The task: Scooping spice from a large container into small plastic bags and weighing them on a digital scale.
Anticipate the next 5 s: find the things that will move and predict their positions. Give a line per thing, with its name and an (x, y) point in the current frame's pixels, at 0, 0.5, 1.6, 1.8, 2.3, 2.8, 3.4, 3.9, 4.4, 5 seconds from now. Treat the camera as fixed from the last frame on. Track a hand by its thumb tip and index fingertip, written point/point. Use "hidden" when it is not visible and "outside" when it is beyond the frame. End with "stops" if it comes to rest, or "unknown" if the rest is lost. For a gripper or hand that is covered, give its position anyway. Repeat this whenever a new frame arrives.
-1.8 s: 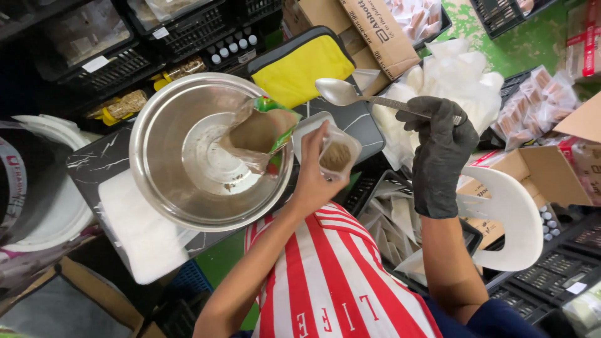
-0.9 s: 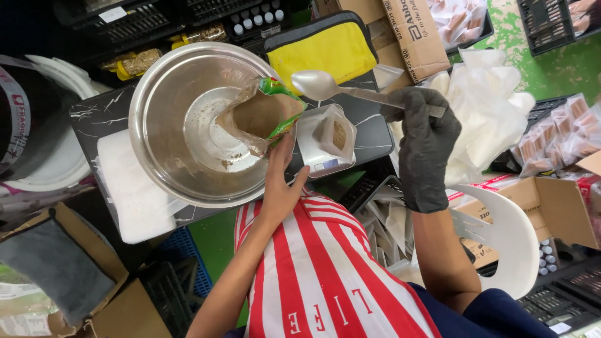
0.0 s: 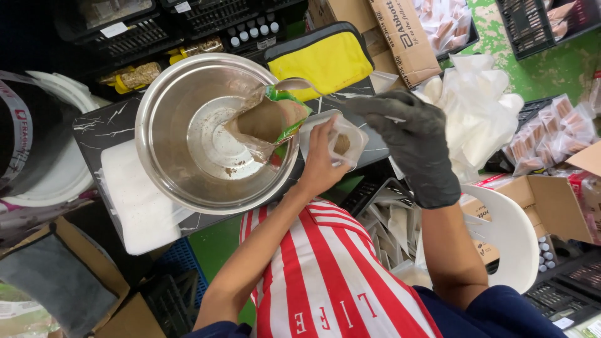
long metal spoon: (331, 98) (335, 122) (278, 121) (273, 113) (297, 123) (306, 136) (235, 173) (331, 132) (424, 112) (412, 110)
small translucent plastic pouch: (344, 144) (237, 183) (195, 142) (200, 147) (203, 148) (206, 146) (207, 150) (242, 190) (340, 144) (337, 142)
left hand: (346, 161)/(336, 116) (268, 189)/(192, 151) (218, 148)/(158, 120) (231, 155)/(157, 128) (240, 166)/(161, 133) (227, 157)/(177, 125) (240, 161)/(173, 127) (249, 215)/(235, 149) (341, 166)/(334, 113) (320, 192)/(303, 151)
right hand: (361, 119)/(366, 106) (393, 120)/(374, 109) (266, 123)/(273, 116) (256, 109)/(264, 107) (312, 126)/(310, 126) (336, 142)/(334, 144) (227, 196)/(223, 186) (392, 163)/(383, 169) (482, 149)/(470, 142) (475, 126)/(454, 136)

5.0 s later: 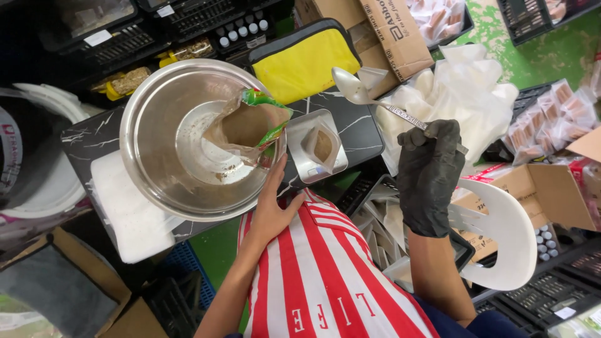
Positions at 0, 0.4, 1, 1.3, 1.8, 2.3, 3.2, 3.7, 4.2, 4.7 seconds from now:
long metal spoon: (393, 109) (383, 114) (362, 128) (279, 113) (264, 117) stops
small translucent plastic pouch: (320, 144) (320, 144) (320, 144) (311, 150) (277, 172) (195, 192) (162, 207) (122, 212) (91, 209) (109, 213)
left hand: (303, 196)/(284, 155) (294, 177)/(291, 126) (328, 186)/(306, 181) (326, 168)/(316, 174) (252, 181)/(271, 165) (164, 197)/(198, 193) (109, 210)/(144, 181) (59, 220)/(106, 193) (49, 211)/(59, 213) (75, 210)/(78, 198)
right hand: (453, 125)/(432, 136) (441, 128)/(422, 139) (398, 133)/(382, 139) (284, 114)/(281, 113) (315, 94)/(299, 64) (229, 188)/(223, 121) (218, 168)/(214, 153) (146, 204)/(148, 163) (94, 186)/(100, 176) (119, 215)/(122, 201)

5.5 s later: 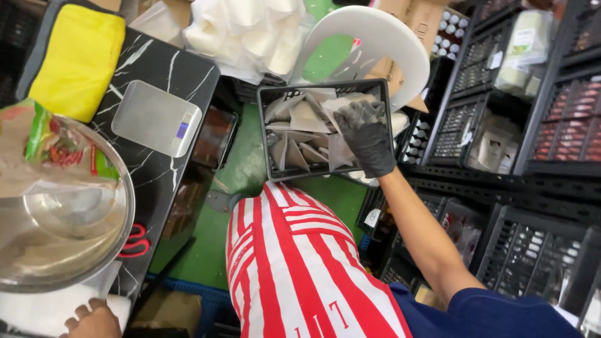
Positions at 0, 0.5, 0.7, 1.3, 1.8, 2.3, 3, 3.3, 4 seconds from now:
small translucent plastic pouch: (346, 115) (316, 114) stops
small translucent plastic pouch: (115, 310) (142, 271) (192, 261) (195, 234) (33, 259) outside outside outside outside
left hand: (103, 303)/(91, 304) (152, 294)/(147, 289) (187, 277)/(185, 285) (218, 257)/(205, 276) (73, 295)/(69, 315) outside outside outside outside
right hand: (338, 110)/(343, 114) (334, 111)/(340, 117) (340, 106)/(342, 112) (222, 266)/(224, 255) (73, 278)/(90, 277) outside outside/(42, 205) outside/(22, 197) (2, 169)/(40, 193)

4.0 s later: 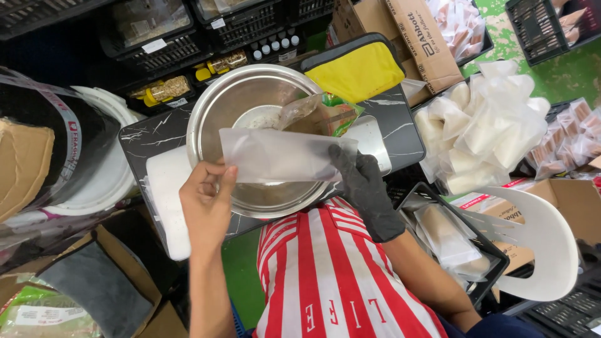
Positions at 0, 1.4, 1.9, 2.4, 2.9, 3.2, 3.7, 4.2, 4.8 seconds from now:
long metal spoon: (338, 118) (314, 121) hidden hidden hidden (313, 122) (318, 125) (327, 123) (348, 125)
small translucent plastic pouch: (286, 156) (246, 201) (257, 200) (257, 199) (285, 177) (290, 175) (289, 177) (287, 177) (246, 166)
left hand: (232, 168)/(235, 173) (240, 183)/(243, 153) (225, 175)/(244, 156) (227, 173)/(246, 156) (254, 151)/(265, 157) (258, 147)/(274, 154) (254, 151)/(272, 157) (251, 152)/(269, 155) (242, 153)/(228, 142)
right hand: (332, 150)/(324, 174) (310, 125)/(315, 114) (312, 140)/(318, 117) (316, 147)/(318, 104) (304, 121)/(312, 119) (301, 126)/(308, 122) (318, 128)/(320, 126) (321, 116)/(323, 123) (358, 112)/(353, 115)

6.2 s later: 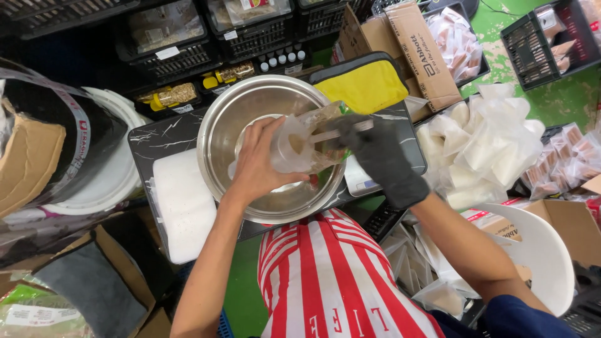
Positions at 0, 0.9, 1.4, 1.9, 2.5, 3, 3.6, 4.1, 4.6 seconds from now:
long metal spoon: (331, 135) (321, 134) (328, 139) (349, 140) (366, 143) (366, 144) (365, 143) (382, 139) (321, 159)
small translucent plastic pouch: (291, 148) (284, 166) (292, 171) (290, 172) (288, 168) (286, 160) (286, 158) (288, 154) (299, 157)
left hand: (306, 184)/(284, 121) (303, 184)/(277, 144) (310, 193)/(286, 151) (309, 190)/(284, 151) (307, 183)/(280, 146) (308, 177)/(278, 134) (307, 180)/(279, 134) (306, 177)/(280, 129) (312, 185)/(293, 129)
right hand: (335, 125)/(334, 125) (337, 139)/(333, 140) (321, 136)/(329, 138) (348, 132)/(344, 140) (394, 134)/(380, 136) (389, 135)/(377, 136) (386, 133)/(375, 136) (422, 123)/(407, 128) (333, 156)/(322, 164)

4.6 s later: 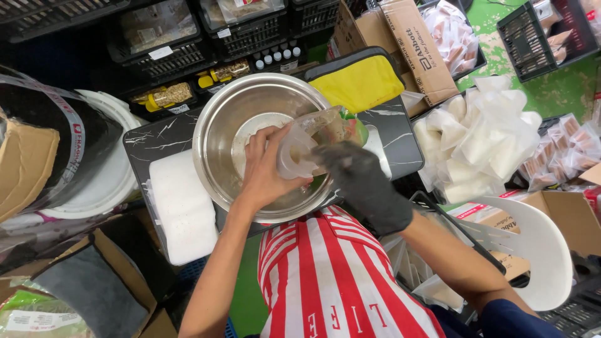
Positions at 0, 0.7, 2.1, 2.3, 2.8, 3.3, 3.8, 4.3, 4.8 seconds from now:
long metal spoon: (317, 156) (346, 138) (363, 140) (364, 141) (383, 133) (321, 149) (366, 139) (319, 144) (337, 145)
small translucent plastic pouch: (296, 155) (270, 155) (274, 148) (276, 150) (284, 151) (298, 150) (272, 148) stops
left hand: (309, 182)/(290, 127) (293, 179)/(253, 166) (299, 166)/(251, 120) (298, 162)/(261, 119) (304, 167)/(273, 123) (307, 175)/(287, 125) (294, 162)/(253, 124) (295, 178)/(281, 171) (300, 173)/(282, 163)
right hand: (330, 153)/(319, 161) (359, 136)/(351, 138) (384, 126)/(377, 131) (387, 126)/(380, 133) (417, 116)/(406, 121) (336, 139)/(330, 147) (391, 144)/(399, 142) (315, 147)/(315, 144) (334, 138)/(331, 144)

